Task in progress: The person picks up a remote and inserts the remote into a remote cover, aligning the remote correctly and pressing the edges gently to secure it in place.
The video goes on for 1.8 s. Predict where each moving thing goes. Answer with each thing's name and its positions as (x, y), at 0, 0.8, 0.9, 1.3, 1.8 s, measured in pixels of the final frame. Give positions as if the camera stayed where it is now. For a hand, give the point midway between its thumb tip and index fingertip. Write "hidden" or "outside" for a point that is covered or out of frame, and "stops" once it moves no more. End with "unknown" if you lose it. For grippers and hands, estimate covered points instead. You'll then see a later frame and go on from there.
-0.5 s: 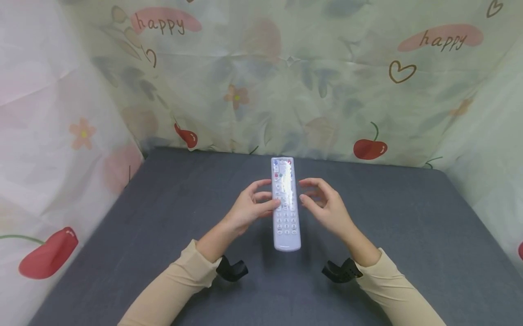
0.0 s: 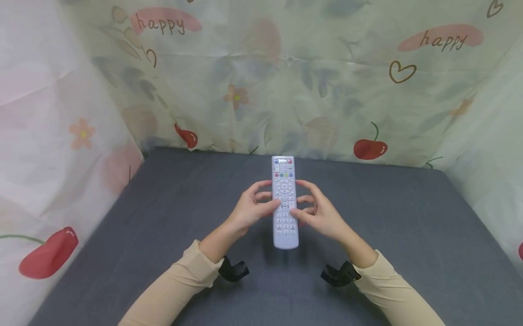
left hand: (276, 190) (282, 204) stops

